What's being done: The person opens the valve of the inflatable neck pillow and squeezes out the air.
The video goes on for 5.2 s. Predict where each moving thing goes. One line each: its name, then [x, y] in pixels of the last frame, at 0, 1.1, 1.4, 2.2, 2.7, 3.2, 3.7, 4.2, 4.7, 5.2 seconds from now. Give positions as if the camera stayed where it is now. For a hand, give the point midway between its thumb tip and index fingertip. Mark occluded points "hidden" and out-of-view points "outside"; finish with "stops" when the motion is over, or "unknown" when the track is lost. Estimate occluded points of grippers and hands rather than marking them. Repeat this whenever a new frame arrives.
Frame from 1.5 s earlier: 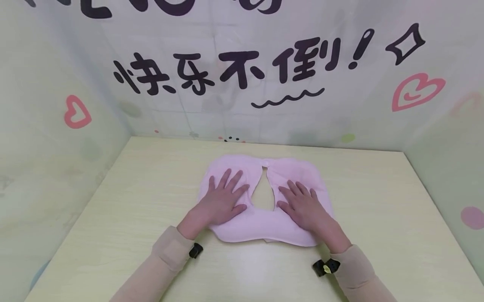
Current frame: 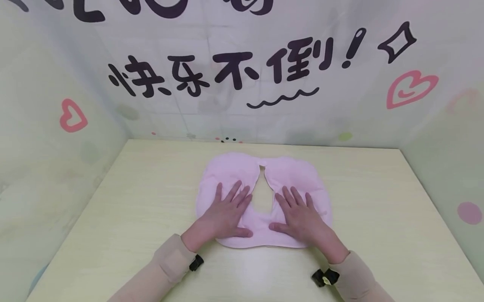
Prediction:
left hand: [245, 214] [247, 170] [246, 174] [245, 175] [241, 173] [242, 179] [243, 180] [243, 180] [241, 180] [240, 209]
right hand: [267, 209] [265, 170] [265, 172] [267, 175] [265, 176] [266, 183] stops

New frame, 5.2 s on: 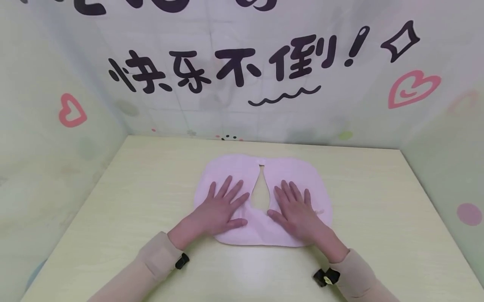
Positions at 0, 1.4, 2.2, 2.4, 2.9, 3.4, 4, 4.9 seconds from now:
left hand: [241, 207] [242, 208] [249, 237] [250, 239] [250, 239] [254, 192] [247, 170] [247, 171]

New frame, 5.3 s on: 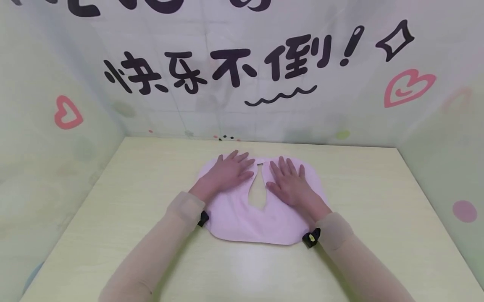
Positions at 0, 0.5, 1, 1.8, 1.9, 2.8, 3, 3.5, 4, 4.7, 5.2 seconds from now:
left hand: [246, 167] [255, 171] [248, 164] [240, 174] [240, 174] [240, 193] [241, 206] [241, 208] [242, 203] [238, 211] [239, 217]
right hand: [263, 173] [260, 173] [262, 173] [264, 186] [264, 186] [262, 193] unknown

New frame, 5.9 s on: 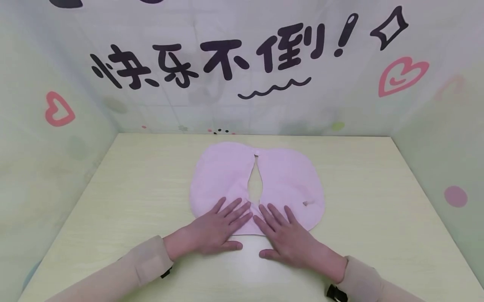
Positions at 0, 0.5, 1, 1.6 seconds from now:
left hand: [241, 229] [242, 217] [203, 151] [194, 161]
right hand: [251, 233] [255, 218] [311, 149] [301, 163]

